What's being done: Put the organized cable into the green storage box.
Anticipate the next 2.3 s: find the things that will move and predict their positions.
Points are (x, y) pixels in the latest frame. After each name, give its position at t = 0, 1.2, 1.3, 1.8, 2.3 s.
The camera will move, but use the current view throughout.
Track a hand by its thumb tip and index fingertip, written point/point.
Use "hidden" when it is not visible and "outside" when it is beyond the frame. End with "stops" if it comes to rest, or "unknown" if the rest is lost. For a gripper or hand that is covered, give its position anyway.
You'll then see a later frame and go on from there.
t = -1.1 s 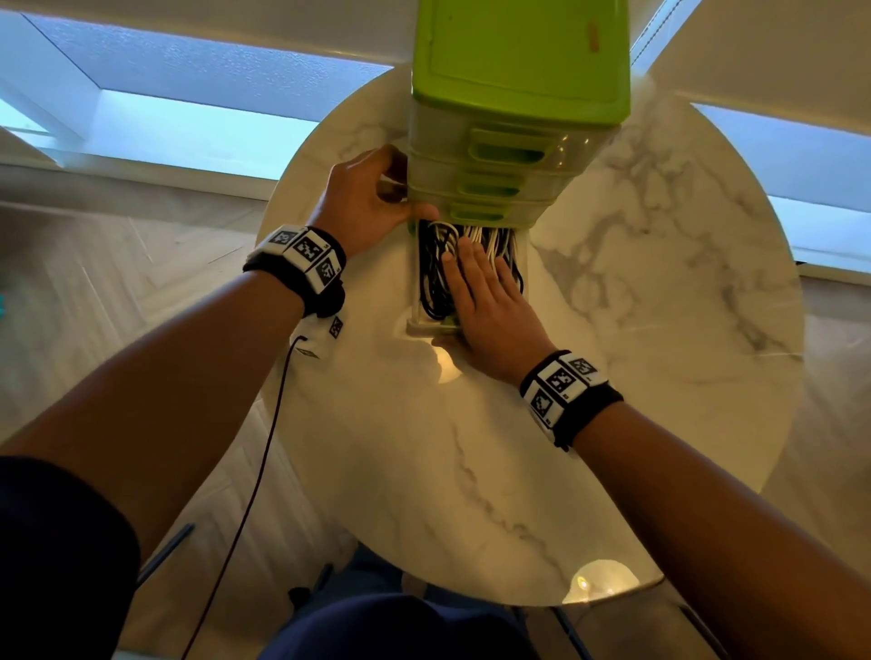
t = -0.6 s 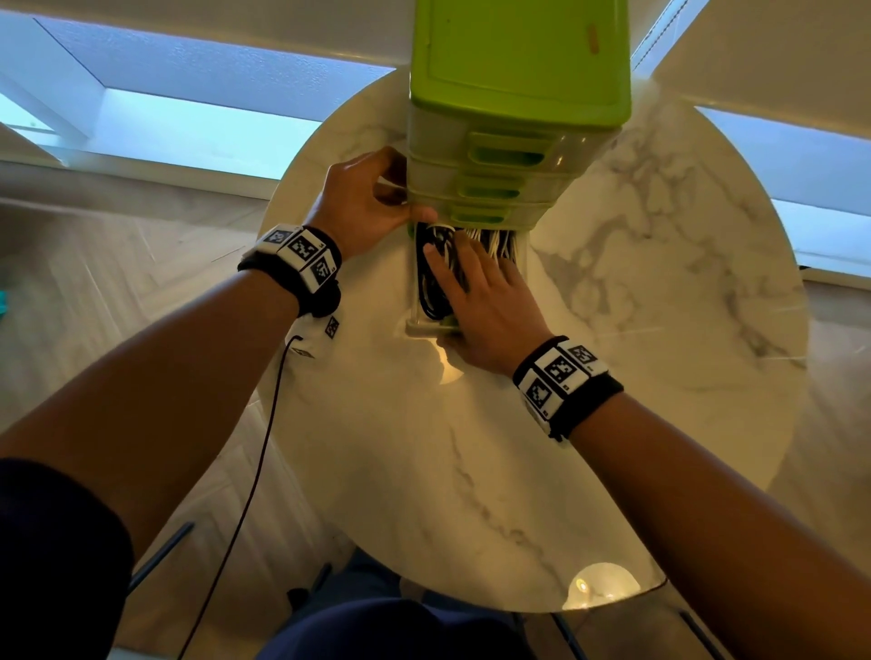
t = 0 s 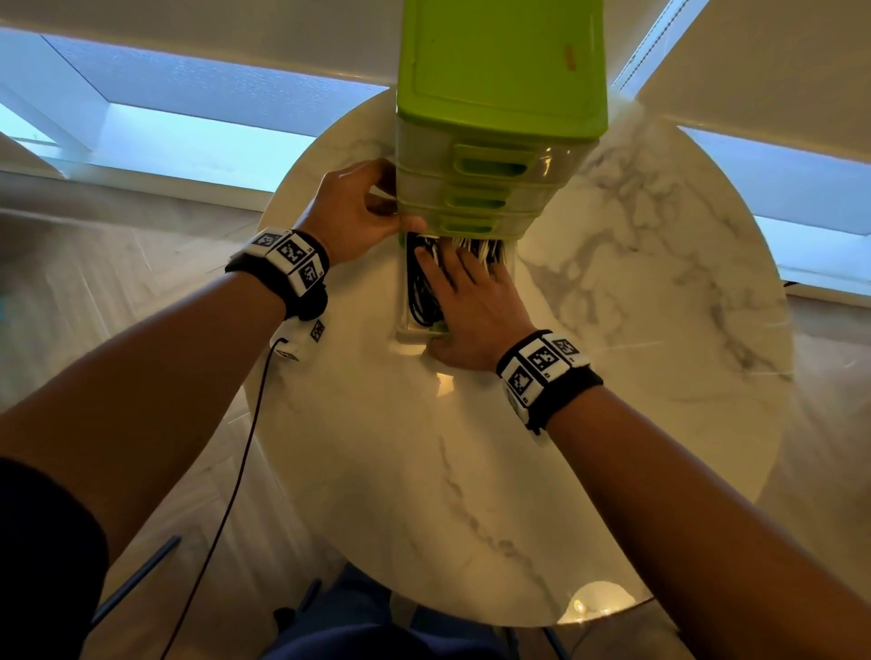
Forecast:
translucent drawer with green handle: (455, 291) (462, 278) (463, 275) (465, 277) (458, 244)
bundle of coiled black and white cables: (450, 275) (459, 264) (460, 264) (466, 264) hidden
left hand: (421, 225)/(403, 187) (423, 219)/(403, 191) (431, 234)/(407, 180) (443, 276)/(394, 178) (433, 243)/(396, 192)
right hand: (426, 348)/(428, 249) (443, 328)/(457, 257) (444, 327)/(457, 254) (481, 318)/(553, 211) (476, 249)/(522, 200)

